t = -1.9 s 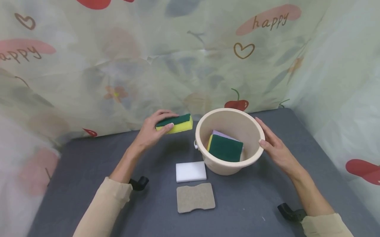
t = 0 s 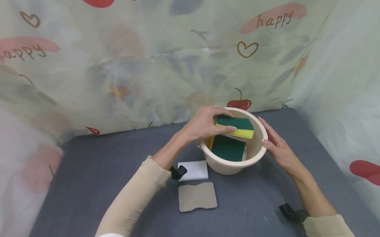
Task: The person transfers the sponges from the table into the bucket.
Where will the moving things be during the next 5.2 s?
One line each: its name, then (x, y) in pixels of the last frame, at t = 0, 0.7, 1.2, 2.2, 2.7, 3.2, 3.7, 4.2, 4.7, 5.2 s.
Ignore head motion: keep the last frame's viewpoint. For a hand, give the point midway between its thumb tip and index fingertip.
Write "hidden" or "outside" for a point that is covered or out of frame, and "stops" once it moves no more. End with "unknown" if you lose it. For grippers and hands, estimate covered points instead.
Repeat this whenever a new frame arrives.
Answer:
white rectangular sponge: (193, 170) (193, 170) (193, 170) (193, 170) (193, 170) (193, 170) (193, 170) (194, 171) (193, 170) (187, 164)
left hand: (232, 124) (234, 129) (231, 125) (201, 129) (193, 139) (192, 154) (193, 165) (193, 168) (193, 168) (187, 162)

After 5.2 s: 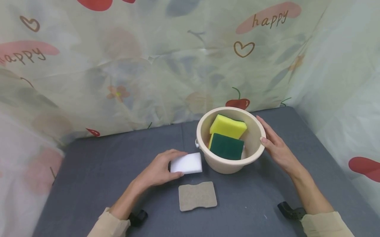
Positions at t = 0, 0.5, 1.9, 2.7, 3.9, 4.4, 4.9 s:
white rectangular sponge: (186, 164) (181, 156) (191, 135) (216, 134) (233, 142) (231, 147) (231, 147)
left hand: (186, 162) (181, 154) (189, 136) (212, 135) (228, 142) (227, 141) (209, 140)

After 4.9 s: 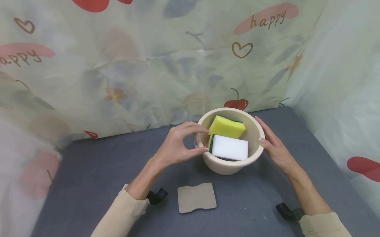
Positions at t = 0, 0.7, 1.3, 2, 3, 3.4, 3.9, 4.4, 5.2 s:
gray-topped wavy sponge: (197, 197) (197, 197) (197, 197) (197, 196) (196, 196) (196, 193) (199, 190) (205, 187) (211, 174)
left hand: (208, 141) (196, 165) (195, 182) (198, 195) (194, 194) (194, 193) (196, 190) (200, 188) (206, 174)

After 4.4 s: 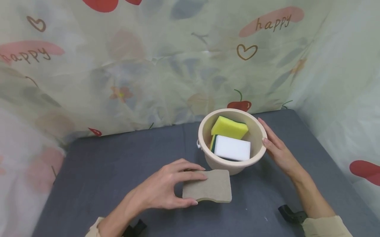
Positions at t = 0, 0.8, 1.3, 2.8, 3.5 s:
gray-topped wavy sponge: (207, 186) (214, 174) (218, 151) (236, 134) (236, 134)
left hand: (202, 188) (208, 173) (213, 151) (233, 132) (228, 132)

